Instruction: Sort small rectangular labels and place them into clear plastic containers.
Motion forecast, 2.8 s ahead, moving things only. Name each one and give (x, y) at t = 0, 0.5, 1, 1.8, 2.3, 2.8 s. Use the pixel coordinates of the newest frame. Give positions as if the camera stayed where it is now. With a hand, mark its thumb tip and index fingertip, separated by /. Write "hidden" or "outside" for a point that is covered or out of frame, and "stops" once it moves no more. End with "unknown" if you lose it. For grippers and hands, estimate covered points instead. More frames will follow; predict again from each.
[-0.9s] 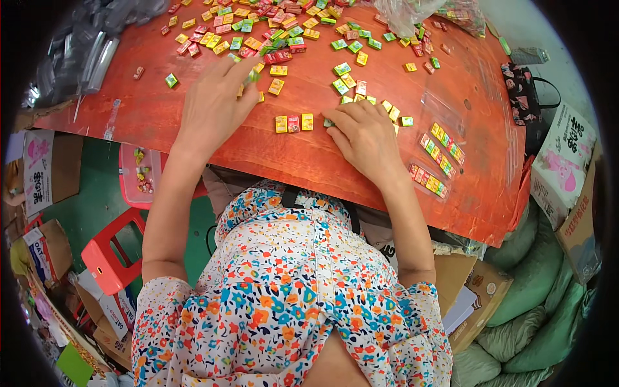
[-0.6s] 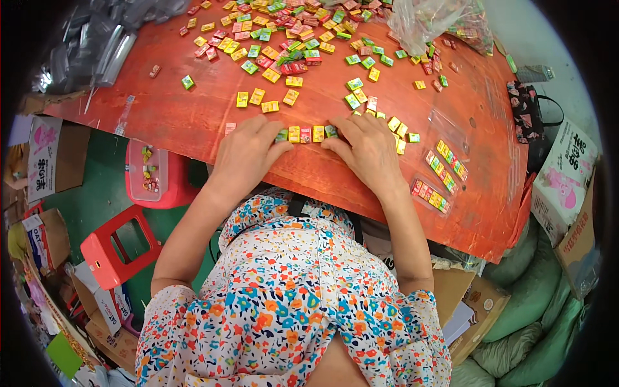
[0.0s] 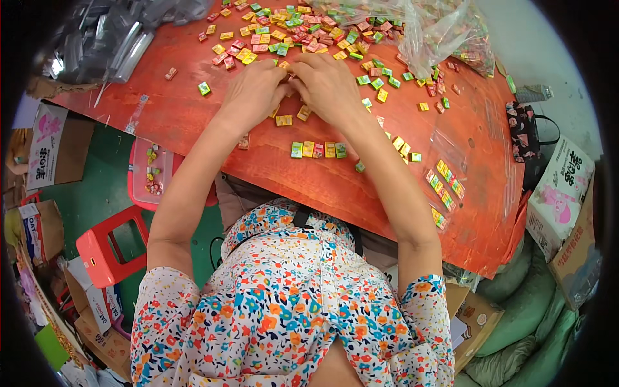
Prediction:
green label: (297, 150) (297, 150) (297, 150) (299, 148) (402, 147) (434, 141)
row of yellow and red labels: (319, 150) (319, 150) (319, 150) (320, 149) (420, 157) (447, 150)
green label: (340, 150) (340, 150) (340, 150) (395, 157) (425, 162) (454, 154)
left hand: (286, 83)/(279, 79) (291, 90)/(287, 84) (290, 94)/(288, 85) (297, 160)/(299, 136) (398, 152)/(402, 138) (429, 147)/(435, 133)
right hand: (294, 79)/(293, 67) (304, 80)/(299, 70) (338, 101)/(339, 91) (331, 159)/(331, 138) (415, 167)/(424, 153) (446, 157)/(449, 146)

